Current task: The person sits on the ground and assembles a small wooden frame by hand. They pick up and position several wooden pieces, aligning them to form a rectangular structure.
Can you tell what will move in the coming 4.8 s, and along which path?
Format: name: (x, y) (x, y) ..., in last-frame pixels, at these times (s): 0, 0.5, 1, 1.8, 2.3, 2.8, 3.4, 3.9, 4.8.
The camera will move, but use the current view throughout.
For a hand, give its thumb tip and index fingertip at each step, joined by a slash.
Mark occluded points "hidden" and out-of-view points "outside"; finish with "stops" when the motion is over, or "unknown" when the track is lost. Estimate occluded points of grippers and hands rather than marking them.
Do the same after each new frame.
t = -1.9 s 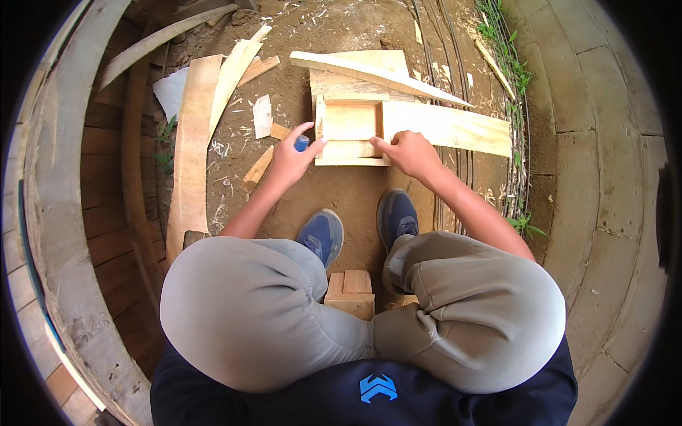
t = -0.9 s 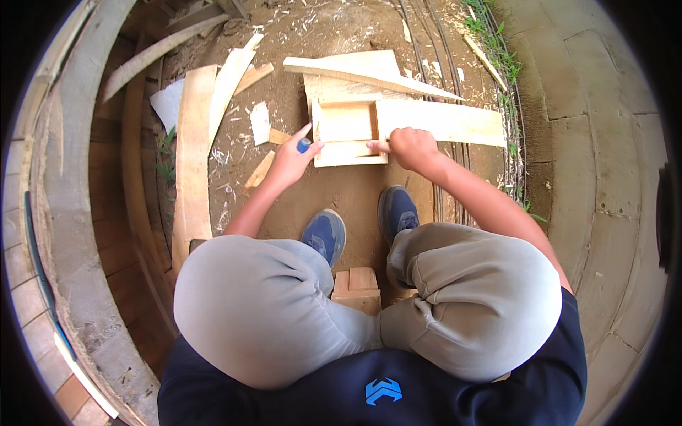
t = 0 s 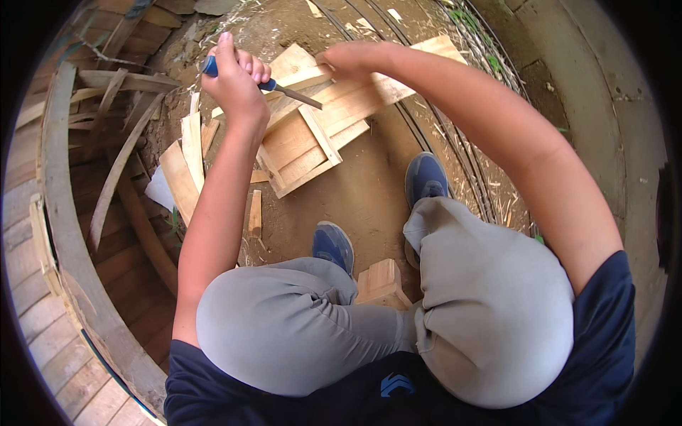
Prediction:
blue-handled chisel: (264, 83) (284, 75) (284, 76) (271, 67) (276, 61) (278, 64) (277, 66) (268, 64) (265, 59)
long tapered wooden stick: (300, 80) (307, 72) (310, 36) (330, 12) (276, 33) (257, 9) outside (260, 46) (283, 56)
left hand: (229, 32)/(236, 57) (272, 33)/(274, 46) (279, 43)/(285, 51) (293, 46)/(289, 60) (295, 43)/(290, 61) (296, 48)/(299, 59) (298, 49)/(298, 67) (284, 48)/(289, 63) (283, 37)/(286, 55)
right hand: (337, 72)/(332, 70) (341, 69)/(328, 59) (364, 50)/(348, 41) (373, 55)/(374, 38) (396, 83)/(398, 51) (411, 65)/(413, 24) (399, 105)/(420, 80) (373, 104)/(403, 84) (358, 87)/(387, 61)

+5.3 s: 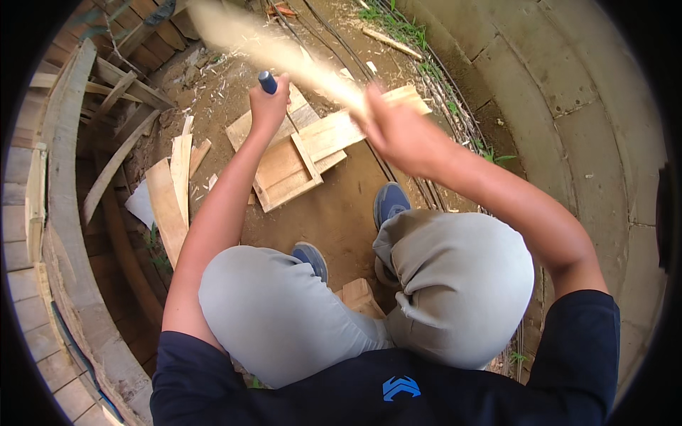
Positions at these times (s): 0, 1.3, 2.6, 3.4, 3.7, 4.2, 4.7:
blue-handled chisel: (274, 93) (250, 79) (275, 103) (277, 99) (277, 97) (284, 103) (285, 96)
long tapered wooden stick: (293, 62) (347, 147) (408, 25) (292, 95) outside (302, 94) (313, 35)
left hand: (285, 76)/(285, 95) (242, 43)/(243, 59) (296, 87)/(288, 101) (301, 83)/(296, 97) (294, 87)/(288, 104) (297, 93)/(296, 98) (301, 84)/(296, 104)
right hand: (352, 118)/(373, 107) (378, 187)/(392, 181) (415, 93)/(420, 88) (368, 136)/(383, 129) (409, 2)/(415, 14) (381, 133)/(385, 112) (395, 119)/(388, 87)

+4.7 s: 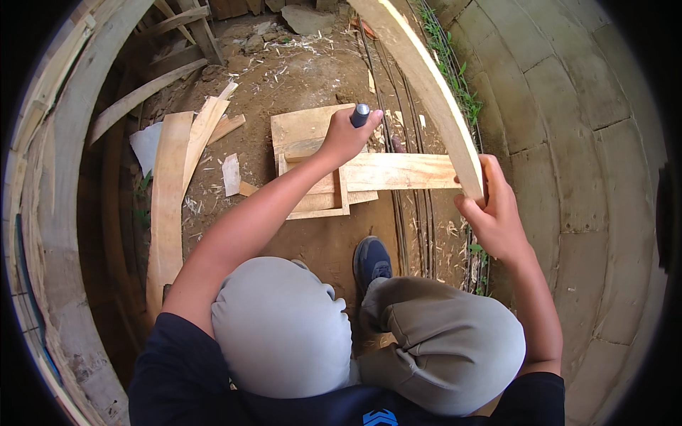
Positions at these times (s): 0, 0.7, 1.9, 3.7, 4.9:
blue-handled chisel: (359, 117) (365, 117) (363, 119) (349, 104) (348, 112)
long tapered wooden stick: (432, 85) (597, 98) (414, 74) (387, 186) (388, 185)
left hand: (380, 115)/(365, 131) (387, 113)/(373, 130) (379, 117)/(370, 129) (374, 98)/(362, 113) (372, 108)/(362, 126)
right hand: (463, 200)/(467, 167) (503, 149)/(515, 147) (463, 172)/(466, 162) (418, 243)/(422, 237) (420, 243)/(422, 234)

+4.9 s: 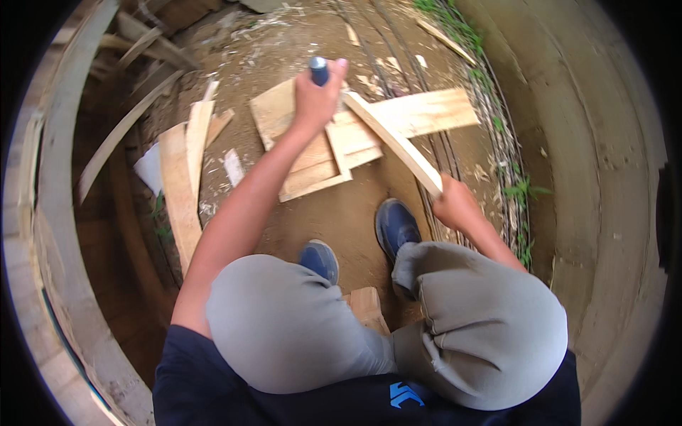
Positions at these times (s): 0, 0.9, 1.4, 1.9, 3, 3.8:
blue-handled chisel: (320, 75) (346, 81) (343, 78) (342, 80) (324, 75) (316, 67)
long tapered wooden stick: (395, 141) (387, 61) outside outside (394, 83) (377, 122)
left hand: (345, 62)/(341, 84) (363, 69)/(354, 90) (361, 68)/(353, 89) (361, 74)/(355, 89) (351, 66)/(342, 88) (335, 36)/(325, 61)
right hand: (443, 199)/(444, 188) (479, 139)/(481, 119) (461, 112)/(464, 96) (438, 84)/(445, 71) (431, 148)/(435, 140) (421, 178)/(422, 169)

